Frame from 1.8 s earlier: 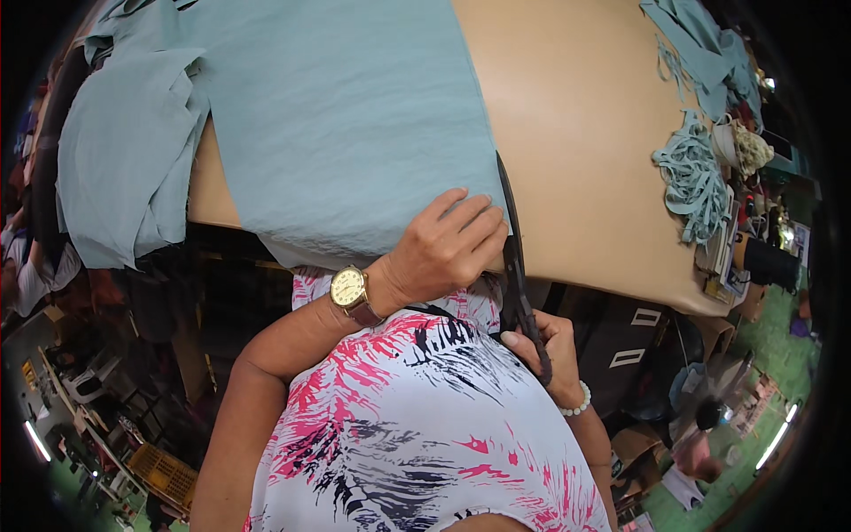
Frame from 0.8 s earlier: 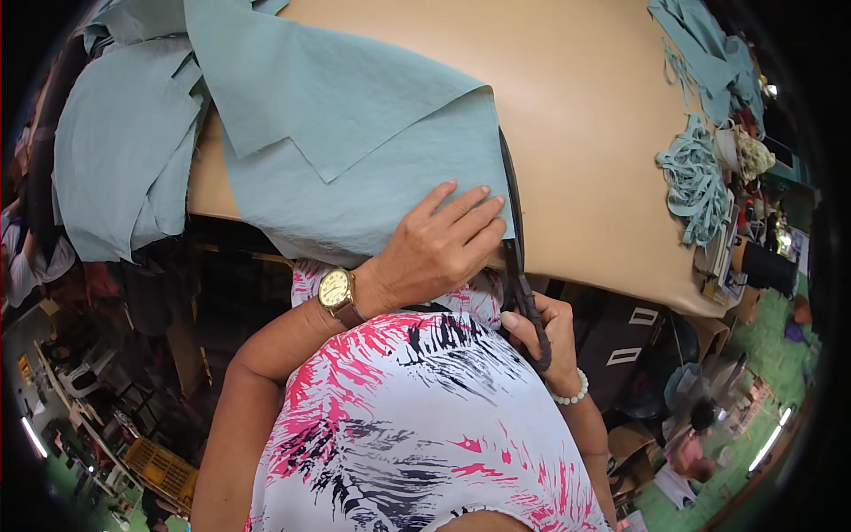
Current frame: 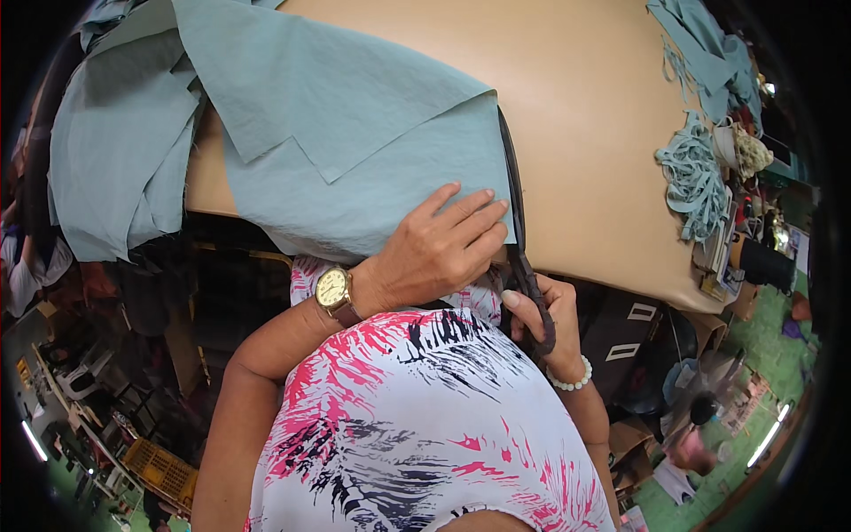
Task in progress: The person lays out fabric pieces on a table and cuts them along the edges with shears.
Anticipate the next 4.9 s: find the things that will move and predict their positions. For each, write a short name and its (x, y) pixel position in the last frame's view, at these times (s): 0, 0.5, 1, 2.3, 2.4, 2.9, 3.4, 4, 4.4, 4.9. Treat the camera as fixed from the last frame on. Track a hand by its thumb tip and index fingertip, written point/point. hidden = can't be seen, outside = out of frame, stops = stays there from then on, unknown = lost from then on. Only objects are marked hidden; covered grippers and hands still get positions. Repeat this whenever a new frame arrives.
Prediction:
large black tailor's shears: (519, 249) (516, 244) (517, 246) (521, 210) (520, 210) (520, 219) (521, 214) (521, 187) (522, 179) (516, 180)
light teal fabric panel: (356, 153) (369, 132) (369, 101) (368, 111) stops
left hand: (484, 247)/(498, 226) (353, 110)/(351, 76) (467, 80)/(454, 5) (468, 141)/(455, 35) unknown
right hand: (502, 294)/(510, 307) (502, 300)/(518, 318) (504, 302)/(514, 320) (521, 272)/(516, 284) (522, 273)/(516, 285) (520, 277)/(520, 292) (523, 271)/(520, 289) (525, 242)/(522, 265) (530, 232)/(524, 258) (515, 230)/(513, 253)

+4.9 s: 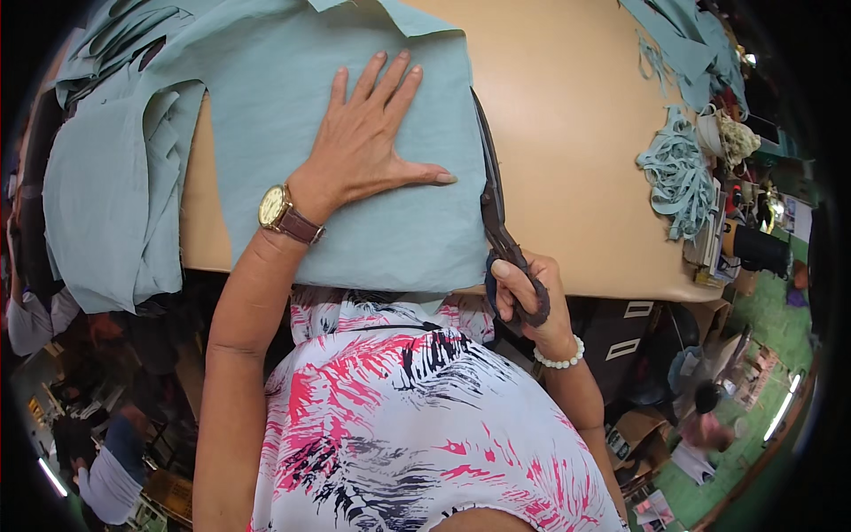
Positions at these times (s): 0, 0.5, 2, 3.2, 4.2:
large black tailor's shears: (493, 213) (494, 216) (497, 157) (490, 137) (486, 113)
light teal fabric panel: (346, 157) (350, 132) hidden (355, 122) (356, 123)
left hand: (444, 172)/(417, 70) (438, 82)/(418, 8) unknown
right hand: (494, 263)/(495, 283) (485, 279)/(490, 295) (490, 216)/(499, 248) (481, 191)/(498, 228) (476, 160)/(493, 199)

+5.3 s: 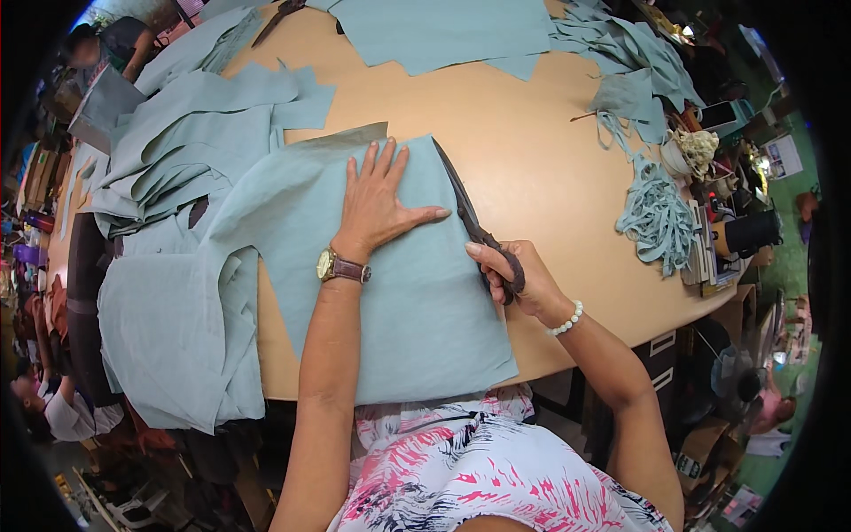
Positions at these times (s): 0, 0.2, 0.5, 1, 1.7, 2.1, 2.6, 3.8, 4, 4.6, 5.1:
large black tailor's shears: (469, 217) (469, 217) (465, 207) (463, 203) (544, 176) (544, 176) (535, 161) (539, 160) (536, 155) (541, 176) (541, 176)
light teal fabric panel: hidden hidden (384, 265) (383, 262) (382, 258) (378, 257) (359, 296) (176, 133) stops
light teal fabric panel: (160, 335) (160, 335) (160, 335) (160, 335) (160, 335) (160, 335) (160, 335) (160, 335) (165, 328) (157, 362) (311, 185)
thin teal fabric strip: (503, 317) (503, 317) (503, 317) (503, 317) (481, 239) (610, 202) hidden hidden hidden hidden hidden
right hand: (469, 247)/(493, 274) (468, 249)/(492, 275) (465, 238)/(489, 263) (465, 227)/(490, 254) (491, 248)/(494, 228) (638, 179)/(636, 170) (531, 193)/(544, 179) (539, 198)/(549, 178) (534, 194)/(546, 174) (213, 293)/(191, 277) (500, 10)/outside

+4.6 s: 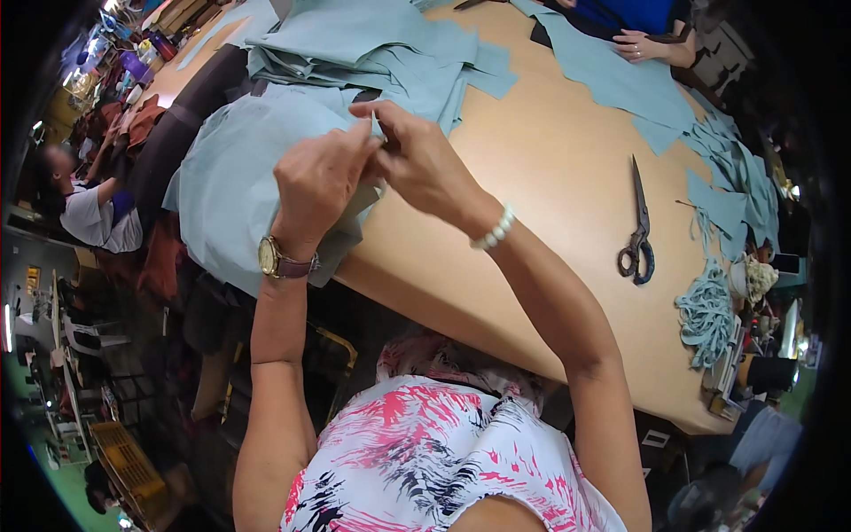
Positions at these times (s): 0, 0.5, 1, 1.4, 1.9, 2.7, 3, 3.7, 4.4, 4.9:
light teal fabric panel: (259, 180) (495, 126) (580, 157) (629, 122) (559, 175) (472, 242) (477, 241) (487, 220) (472, 235) (461, 242)
left hand: (370, 144)/(361, 121) (342, 193)/(307, 156) (475, 182)/(440, 90) (496, 94)/(505, 90) unknown
right hand: (378, 147)/(365, 125) (667, 89)/(665, 79) (703, 131)/(695, 119) (777, 124)/(768, 105) unknown

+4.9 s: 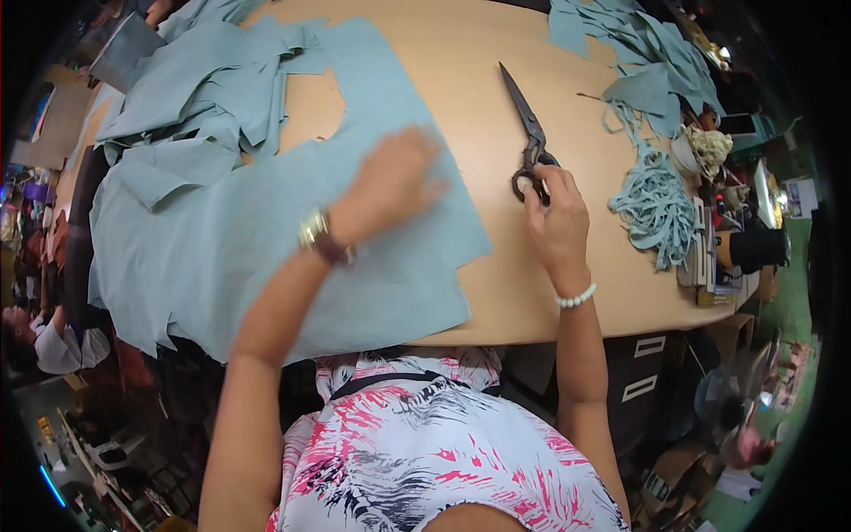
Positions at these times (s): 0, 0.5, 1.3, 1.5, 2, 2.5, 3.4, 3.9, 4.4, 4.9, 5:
large black tailor's shears: (535, 140) (539, 232) (525, 331) (524, 337) (512, 336) (510, 332) (513, 343) (507, 323) stops
left hand: (437, 180)/(431, 141) (458, 270)/(464, 245) (451, 268)/(469, 238) (454, 267)/(468, 243) (465, 287)/(480, 269) (465, 296)/(480, 278) (463, 293)/(480, 277) (470, 306)/(482, 292) unknown
right hand: (526, 192)/(536, 174) (539, 287)/(554, 287) (521, 389)/(537, 393) (528, 397)/(537, 398) (502, 403)/(516, 393) (502, 398)/(516, 391) (505, 403)/(522, 399) (501, 386)/(516, 383) stops

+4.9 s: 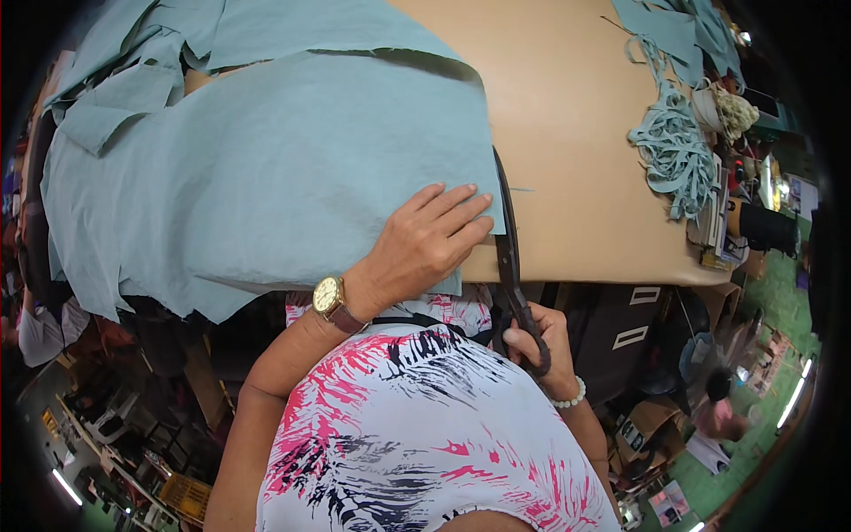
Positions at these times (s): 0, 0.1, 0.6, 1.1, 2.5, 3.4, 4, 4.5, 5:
large black tailor's shears: (509, 263) (512, 264) (507, 251) (505, 251) (513, 221) (515, 230) (513, 183) (512, 190) (508, 161)
light teal fabric panel: hidden hidden (298, 170) (299, 168) (334, 177) stops
right hand: (498, 333)/(514, 335) (501, 332)/(515, 333) (501, 310)/(506, 316) (494, 306)/(499, 317) (520, 279)/(514, 298) (508, 283)/(509, 296) (525, 233)/(521, 261) (509, 239)/(513, 264) (515, 199)/(513, 227)

